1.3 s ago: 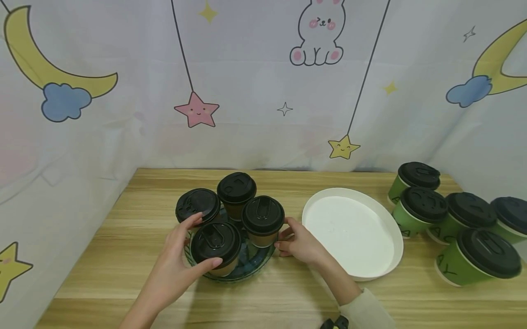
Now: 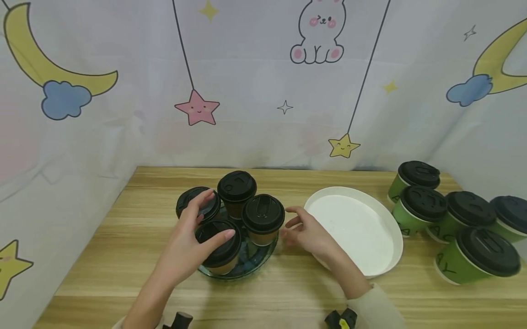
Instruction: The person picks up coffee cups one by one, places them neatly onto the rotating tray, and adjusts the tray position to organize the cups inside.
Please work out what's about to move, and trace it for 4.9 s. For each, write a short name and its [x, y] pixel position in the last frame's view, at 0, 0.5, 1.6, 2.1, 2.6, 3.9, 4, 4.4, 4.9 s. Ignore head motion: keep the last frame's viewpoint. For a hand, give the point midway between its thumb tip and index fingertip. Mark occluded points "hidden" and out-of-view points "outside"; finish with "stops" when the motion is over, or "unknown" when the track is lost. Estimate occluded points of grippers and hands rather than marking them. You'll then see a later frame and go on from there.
left hand: [221, 209] [230, 204] [262, 206] [273, 210] [283, 215] [307, 227] stops
right hand: [278, 220] [290, 211] [307, 206] [311, 207] [316, 208] [326, 210] [327, 211] [329, 212] [331, 215]

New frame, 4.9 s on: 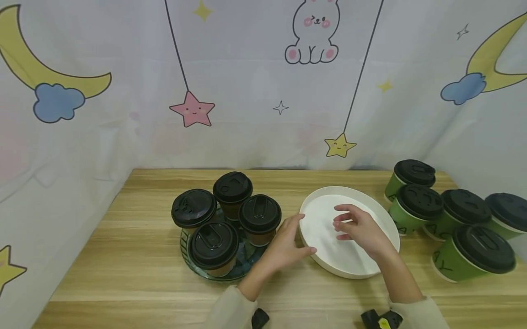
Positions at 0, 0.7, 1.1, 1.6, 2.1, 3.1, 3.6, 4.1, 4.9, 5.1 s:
right hand: [328, 214] [332, 218] [334, 220] [341, 218] [349, 213] [378, 204] [399, 202] [424, 203] [478, 213] [482, 218]

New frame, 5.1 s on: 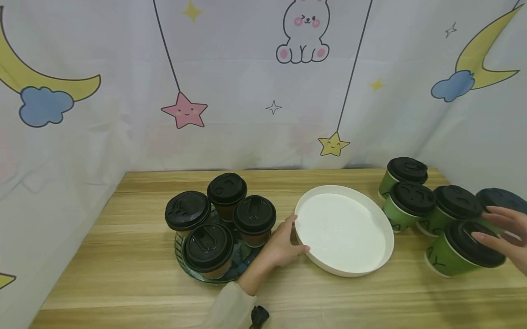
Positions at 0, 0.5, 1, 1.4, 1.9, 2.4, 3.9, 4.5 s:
green coffee cup with black lid: [463, 249] [463, 249] [464, 249] [464, 248] [464, 248] [462, 248] [452, 246] [445, 241]
right hand: [473, 213] [470, 222] [470, 227] [470, 228] [471, 228] [471, 227] [462, 224] [455, 217]

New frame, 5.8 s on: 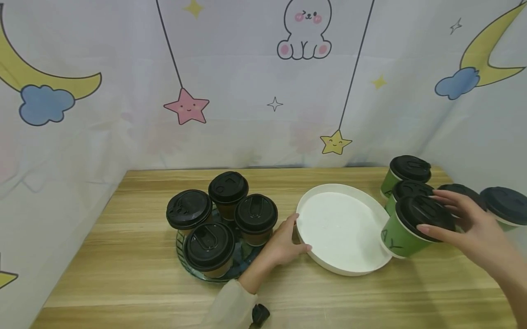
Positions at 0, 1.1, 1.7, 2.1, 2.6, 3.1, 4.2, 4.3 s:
green coffee cup with black lid: [417, 227] [399, 221] [382, 225] [369, 226] [356, 223] [344, 218] [323, 212] [322, 212]
right hand: [420, 205] [398, 201] [381, 205] [366, 206] [353, 204] [340, 200] [319, 196] [318, 196]

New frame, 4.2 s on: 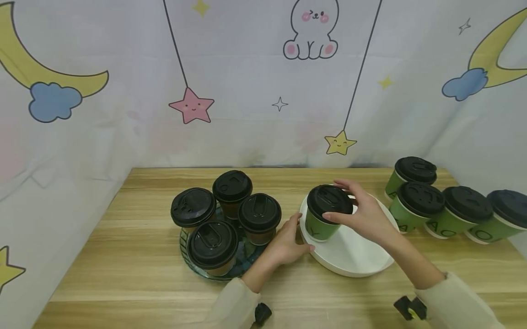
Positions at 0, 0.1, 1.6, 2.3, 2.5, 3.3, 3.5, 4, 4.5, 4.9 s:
green coffee cup with black lid: [328, 213] [327, 213] [323, 214] [321, 201] stops
right hand: [323, 196] [322, 196] [325, 199] [345, 197] [347, 198] [360, 198] [363, 198] [370, 198] [376, 199] [383, 196]

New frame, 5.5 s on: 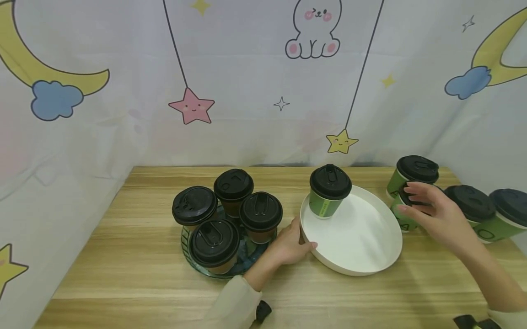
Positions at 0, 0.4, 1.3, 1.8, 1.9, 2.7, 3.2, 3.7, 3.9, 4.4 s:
right hand: [396, 194] [411, 189] [422, 189] [418, 188] [418, 188] [417, 188] [417, 188] [421, 189] [422, 189] [431, 186]

